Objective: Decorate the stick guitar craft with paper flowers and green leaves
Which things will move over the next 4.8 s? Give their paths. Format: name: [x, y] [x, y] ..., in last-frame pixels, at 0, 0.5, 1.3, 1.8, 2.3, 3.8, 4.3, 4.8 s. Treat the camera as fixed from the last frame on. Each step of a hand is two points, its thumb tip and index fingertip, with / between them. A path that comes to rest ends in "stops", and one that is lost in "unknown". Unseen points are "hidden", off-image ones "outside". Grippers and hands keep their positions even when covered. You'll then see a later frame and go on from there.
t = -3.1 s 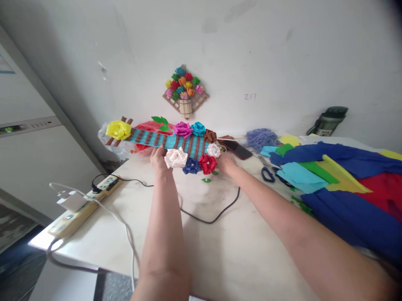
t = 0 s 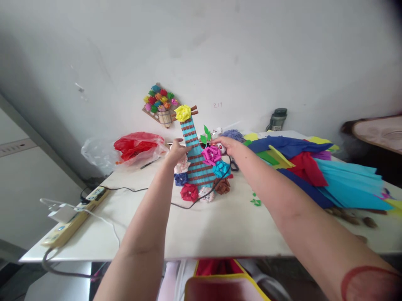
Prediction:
blue striped stick guitar with paper flowers: [198, 161] [197, 170] [197, 169] [197, 169] [193, 162] [189, 151] [186, 152] [182, 153]
white corded hot glue gun: [217, 135] [213, 140] [210, 139] [213, 140] [211, 137] [204, 135] [211, 129] [213, 135]
left hand: [193, 149]/[183, 141] [190, 158]/[191, 150] [200, 155]/[201, 152] [200, 156]/[200, 149] [193, 153]/[196, 144] unknown
right hand: [209, 144]/[210, 144] [205, 153]/[206, 152] [205, 154]/[205, 151] [207, 153]/[206, 151] [204, 150]/[204, 148] [201, 149]/[200, 142] [208, 138]/[209, 138] [213, 145]/[215, 148]

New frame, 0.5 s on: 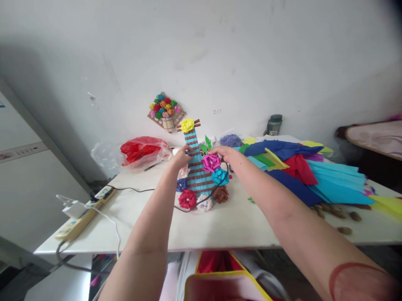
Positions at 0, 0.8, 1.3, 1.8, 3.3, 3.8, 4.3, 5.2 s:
blue striped stick guitar with paper flowers: [199, 170] [199, 169] [198, 169] [195, 163] [191, 152] [188, 153] [185, 154] [185, 153]
white corded hot glue gun: [213, 142] [210, 142] [213, 142] [211, 140] [205, 138] [211, 132] [213, 138] [208, 138]
left hand: [192, 159]/[193, 151] [201, 156]/[202, 153] [201, 157]/[202, 151] [194, 155]/[197, 146] unknown
right hand: [206, 154]/[207, 154] [206, 155]/[205, 152] [207, 154]/[207, 152] [204, 152]/[205, 150] [202, 150]/[201, 144] [208, 141]/[209, 140] [213, 146]/[214, 150] [209, 149]/[214, 151]

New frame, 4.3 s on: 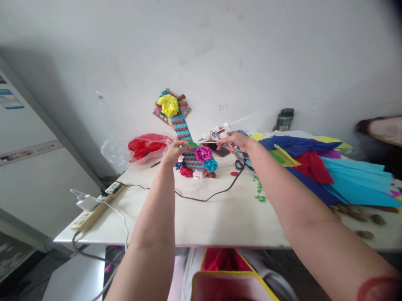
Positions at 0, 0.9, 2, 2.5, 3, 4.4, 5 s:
white corded hot glue gun: [218, 134] [213, 134] [210, 133] [209, 134] [209, 133] [211, 134] [220, 140]
left hand: [192, 148]/[190, 146] [188, 152]/[186, 149] [187, 153]/[185, 149] [187, 152]/[185, 149] [187, 152]/[185, 149] [188, 150]/[186, 148] [184, 148]/[181, 146]
right hand: [218, 142]/[219, 146] [213, 145]/[219, 148] [210, 145]/[217, 144] [209, 146]/[216, 145] [210, 146]/[216, 145] [212, 145]/[217, 145] [219, 147]/[220, 145]

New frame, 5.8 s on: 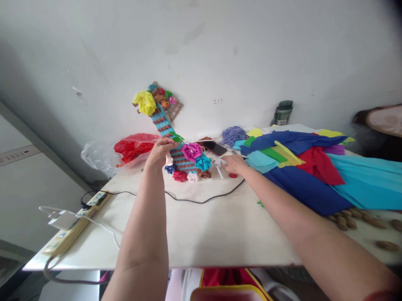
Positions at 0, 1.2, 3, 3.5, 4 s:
blue striped stick guitar with paper flowers: [176, 149] [145, 140] [199, 156] stops
white corded hot glue gun: [219, 163] [213, 156] hidden hidden hidden
left hand: [178, 145]/[173, 143] [138, 138]/[132, 133] [190, 149]/[188, 145] [185, 152]/[182, 146] [187, 154]/[184, 149]
right hand: [225, 165]/[222, 161] [215, 160]/[212, 154] [211, 142]/[214, 132] [224, 142]/[225, 136] [222, 155]/[221, 152]

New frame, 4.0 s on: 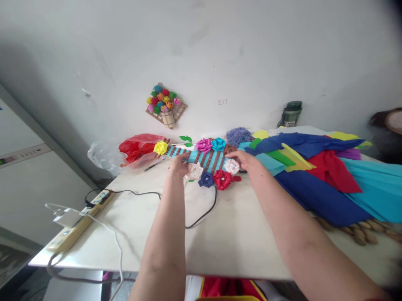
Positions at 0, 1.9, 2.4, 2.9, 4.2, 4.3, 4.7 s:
left hand: [189, 155]/[187, 150] [188, 166]/[185, 164] [188, 165]/[186, 164] [189, 165]/[187, 160] stops
right hand: [225, 157]/[224, 154] [216, 147]/[215, 140] [200, 146]/[197, 143] [199, 149]/[198, 148] [196, 145]/[196, 145] stops

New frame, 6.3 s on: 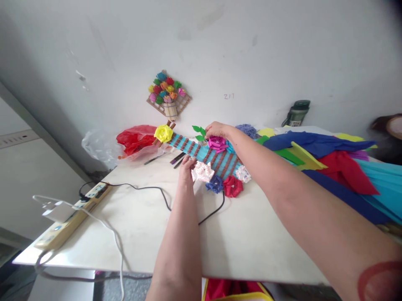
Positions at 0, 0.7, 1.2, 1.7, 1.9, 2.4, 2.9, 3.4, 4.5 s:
left hand: [196, 160]/[194, 154] [192, 162]/[187, 162] [188, 161]/[186, 160] [194, 162]/[190, 161] [195, 163]/[190, 162] [195, 162]/[190, 160] [194, 163]/[191, 159] [197, 164]/[194, 155] [195, 162]/[196, 159]

